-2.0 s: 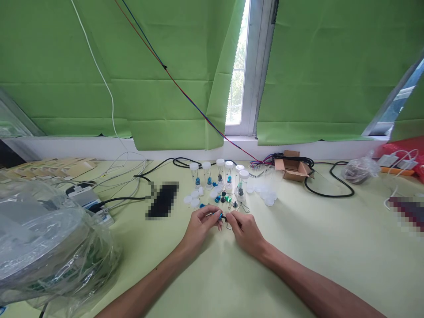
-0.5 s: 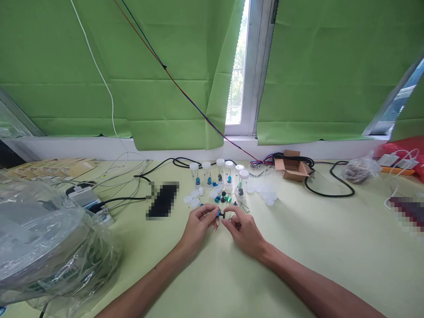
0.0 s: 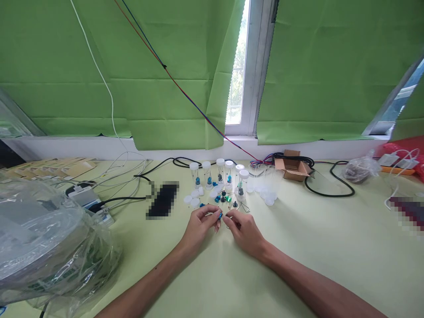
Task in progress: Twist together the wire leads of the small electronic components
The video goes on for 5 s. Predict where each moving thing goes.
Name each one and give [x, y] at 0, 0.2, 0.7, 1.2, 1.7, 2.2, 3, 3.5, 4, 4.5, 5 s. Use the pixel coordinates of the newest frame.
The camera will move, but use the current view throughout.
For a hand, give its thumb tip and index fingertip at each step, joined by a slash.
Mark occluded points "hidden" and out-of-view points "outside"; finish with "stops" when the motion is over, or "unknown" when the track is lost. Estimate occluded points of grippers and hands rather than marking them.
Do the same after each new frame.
right hand: [225, 218]/[226, 225] [227, 216]/[232, 231] [225, 220]/[225, 214] [225, 218]/[226, 224] [227, 215]/[229, 227] [225, 220]/[225, 217] [227, 217]/[226, 222] [225, 220]/[225, 220] [227, 215]/[228, 230] [225, 221]/[224, 217] [225, 219]/[227, 226]

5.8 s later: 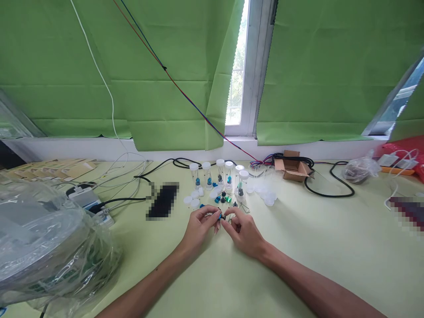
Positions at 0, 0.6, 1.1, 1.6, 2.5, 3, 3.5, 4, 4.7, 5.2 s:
right hand: [224, 222]/[225, 218] [226, 219]/[232, 230] [228, 216]/[232, 231] [224, 223]/[225, 222] [228, 215]/[229, 226] [225, 220]/[225, 221] [227, 216]/[232, 230] [225, 222]/[225, 219] [226, 219]/[229, 229] [224, 222]/[225, 219]

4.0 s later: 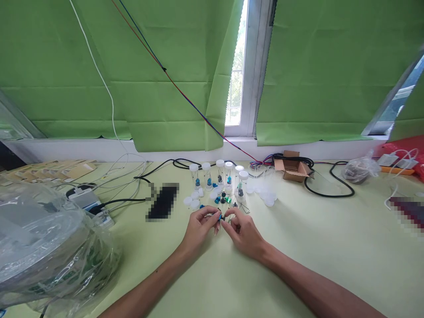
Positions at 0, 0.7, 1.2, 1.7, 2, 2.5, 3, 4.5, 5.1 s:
right hand: [225, 223]/[225, 219] [226, 219]/[229, 230] [224, 222]/[225, 220] [226, 220]/[229, 229] [228, 217]/[229, 232] [224, 222]/[225, 221] [226, 219]/[228, 230] [227, 218]/[228, 231] [224, 222]/[226, 224]

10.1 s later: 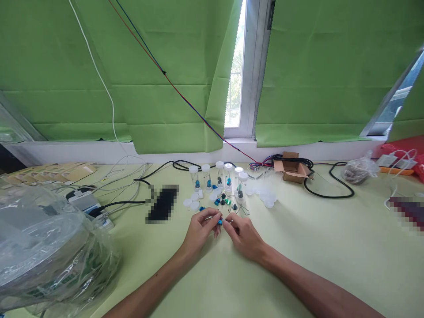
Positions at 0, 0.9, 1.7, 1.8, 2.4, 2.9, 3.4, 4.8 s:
left hand: [222, 215]/[223, 218] [222, 216]/[218, 204] [223, 216]/[220, 209] stops

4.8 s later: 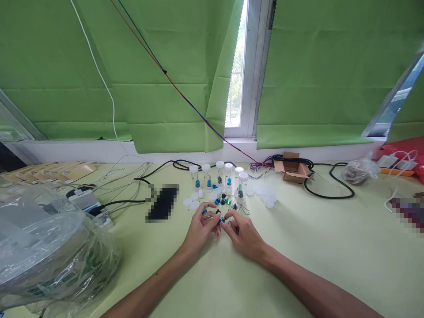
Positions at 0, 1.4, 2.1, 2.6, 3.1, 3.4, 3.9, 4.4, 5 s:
small blue component with wire leads: [222, 220] [223, 220] [223, 220] [224, 220] [224, 221] [225, 221] [225, 220] [222, 220] [224, 229]
left hand: [222, 213]/[217, 208] [223, 214]/[217, 208] [221, 213]/[216, 208] [223, 214]/[218, 208] [225, 216]/[219, 209] [225, 217]/[219, 208] [223, 214]/[214, 196] [222, 215]/[210, 193] [228, 231]/[226, 204]
right hand: [224, 224]/[224, 222] [225, 222]/[225, 226] [223, 225]/[224, 221] [224, 223]/[226, 227] [226, 222]/[228, 231] [226, 222]/[227, 232] [224, 224]/[225, 227] [227, 218]/[226, 223] [227, 222]/[225, 217]

